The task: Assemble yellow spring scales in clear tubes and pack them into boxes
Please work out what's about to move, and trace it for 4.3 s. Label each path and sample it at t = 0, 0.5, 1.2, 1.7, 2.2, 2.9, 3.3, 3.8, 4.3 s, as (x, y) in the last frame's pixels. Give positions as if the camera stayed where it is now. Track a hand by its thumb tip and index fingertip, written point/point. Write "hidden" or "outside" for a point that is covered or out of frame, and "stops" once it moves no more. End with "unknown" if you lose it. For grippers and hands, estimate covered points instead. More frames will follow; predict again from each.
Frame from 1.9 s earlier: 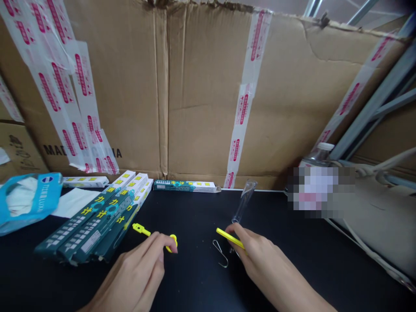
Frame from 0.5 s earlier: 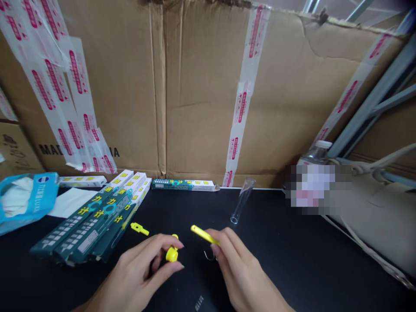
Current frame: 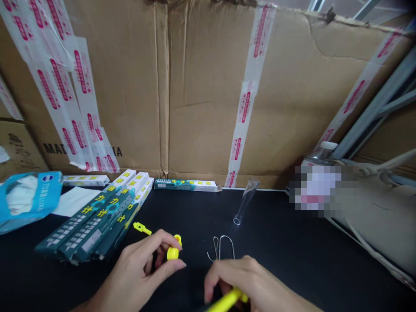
yellow plunger rod with metal spring: (228, 301) (241, 308) (218, 244) (217, 249) (207, 243) (194, 262) (195, 266) (194, 268) (195, 270)
small yellow round cap: (172, 253) (173, 252) (173, 253) (174, 255) (174, 257) (173, 259) (173, 265) stops
left hand: (178, 257)/(176, 252) (178, 256)/(176, 253) (180, 257)/(178, 256) (181, 259)/(180, 257) (182, 262)/(179, 257) (180, 261)/(177, 259) (181, 263)/(179, 262) (179, 265)/(180, 265) (180, 266)/(183, 270)
right hand: outside/(207, 298) (234, 310)/outside (208, 243)/(208, 252) (207, 246)/(202, 242) (212, 248)/(201, 245) (204, 266)/(191, 261) (205, 267)/(191, 262) (206, 269)/(194, 266) (207, 269)/(193, 265)

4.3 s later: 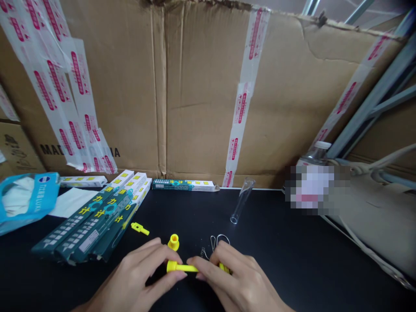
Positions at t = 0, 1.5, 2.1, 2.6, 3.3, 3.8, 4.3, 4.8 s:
yellow plunger rod with metal spring: (192, 269) (197, 279) (190, 279) (198, 269) (198, 269) (208, 256) (222, 236) (223, 227)
small yellow round cap: (172, 267) (170, 275) (170, 279) (171, 261) (176, 258) (168, 232) stops
left hand: (177, 266)/(180, 269) (178, 271)/(173, 278) (180, 276)/(173, 280) (180, 266)/(179, 265) (178, 261)/(183, 256) (168, 237)/(169, 228) (162, 231)/(169, 225) (161, 234)/(174, 222)
right hand: (204, 267)/(190, 264) (197, 282)/(190, 275) (198, 285)/(197, 289) (201, 274)/(197, 280) (200, 272)/(195, 278) (209, 258)/(202, 263) (220, 235)/(210, 246) (233, 220)/(211, 220)

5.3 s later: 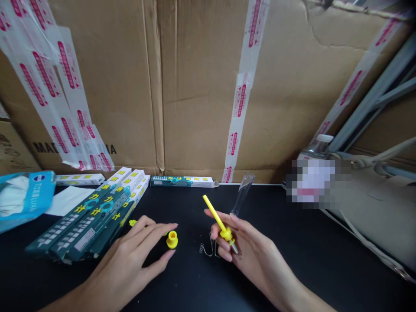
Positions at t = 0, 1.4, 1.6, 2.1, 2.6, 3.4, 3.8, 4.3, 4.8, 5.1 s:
yellow plunger rod with metal spring: (220, 224) (179, 265) (176, 256) (179, 277) (171, 276) (160, 271) (177, 252) (180, 261) (172, 283) (167, 274)
S-shaped metal hook: (209, 246) (209, 246) (209, 246) (209, 246) (209, 246) (209, 250) (188, 261) (186, 271) (187, 293) (187, 272)
U-shaped metal wire loop: (216, 248) (216, 248) (216, 248) (216, 248) (216, 248) (225, 264) hidden hidden hidden hidden
left hand: (166, 243)/(178, 226) (181, 277)/(185, 256) (178, 268)/(185, 251) (180, 281)/(176, 289) (175, 261)/(172, 270) (175, 243)/(186, 258) (178, 257)/(194, 258) (178, 266)/(173, 304) (183, 301)/(163, 307) (182, 267)/(158, 295)
right hand: (230, 214)/(209, 215) (195, 270)/(190, 263) (190, 279)/(188, 254) (192, 286)/(187, 280) (204, 266)/(194, 259) (216, 242)/(219, 246) (191, 265)/(199, 267) (187, 272)/(196, 274) (187, 287)/(196, 280) (186, 277)/(191, 276)

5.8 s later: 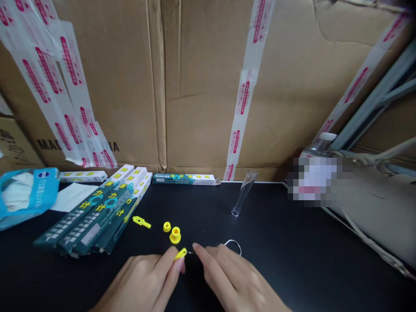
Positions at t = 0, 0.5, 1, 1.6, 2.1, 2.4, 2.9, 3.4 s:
yellow plunger rod with metal spring: (180, 255) (172, 274) (179, 283) (179, 291) (179, 292) (177, 295) (192, 296) (182, 262)
S-shaped metal hook: (190, 253) (187, 256) (187, 251) (186, 261) (186, 259) (183, 263) (195, 291) (210, 255)
left hand: (175, 261)/(181, 277) (196, 260)/(187, 288) (200, 260)/(191, 287) (205, 262)/(183, 306) (199, 263)/(180, 310) (195, 261)/(179, 302) (200, 278)/outside (182, 254)/(190, 241)
right hand: (214, 269)/(195, 248) (217, 271)/(196, 254) (210, 266)/(195, 247) (201, 269)/(207, 296) (200, 266)/(205, 292) (202, 271)/(205, 291) (193, 299)/(184, 276) (206, 261)/(211, 262)

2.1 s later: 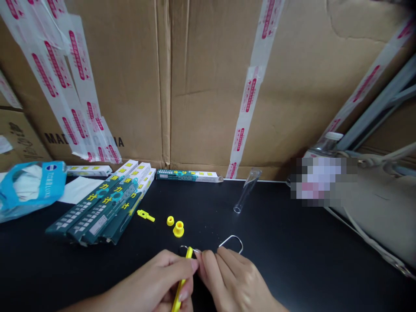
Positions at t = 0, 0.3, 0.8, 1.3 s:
yellow plunger rod with metal spring: (182, 282) (181, 284) (195, 285) (186, 253)
S-shaped metal hook: (191, 250) (188, 252) (201, 277) (214, 247)
left hand: (202, 255)/(183, 298) (198, 253)/(182, 291) (203, 269)/(190, 309) (187, 245)/(193, 234)
right hand: (204, 257)/(207, 282) (205, 262)/(207, 282) (197, 287)/(188, 266) (209, 253)/(214, 254)

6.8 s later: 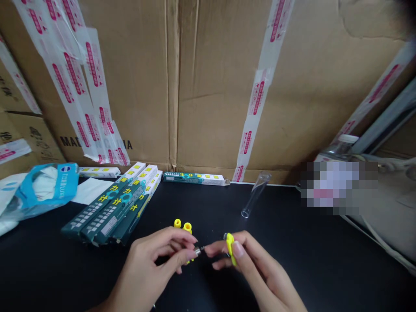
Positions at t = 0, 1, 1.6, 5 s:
yellow plunger rod with metal spring: (190, 257) (184, 276) (178, 268) (180, 270)
flat yellow plastic tab: (231, 249) (226, 252) (229, 252) (205, 263)
left hand: (193, 247)/(194, 245) (209, 295)/(194, 271) (197, 258)/(196, 259) (194, 260)/(196, 266)
right hand: (226, 242)/(213, 253) (224, 245)/(218, 254) (228, 243)/(220, 254) (208, 271)/(210, 293)

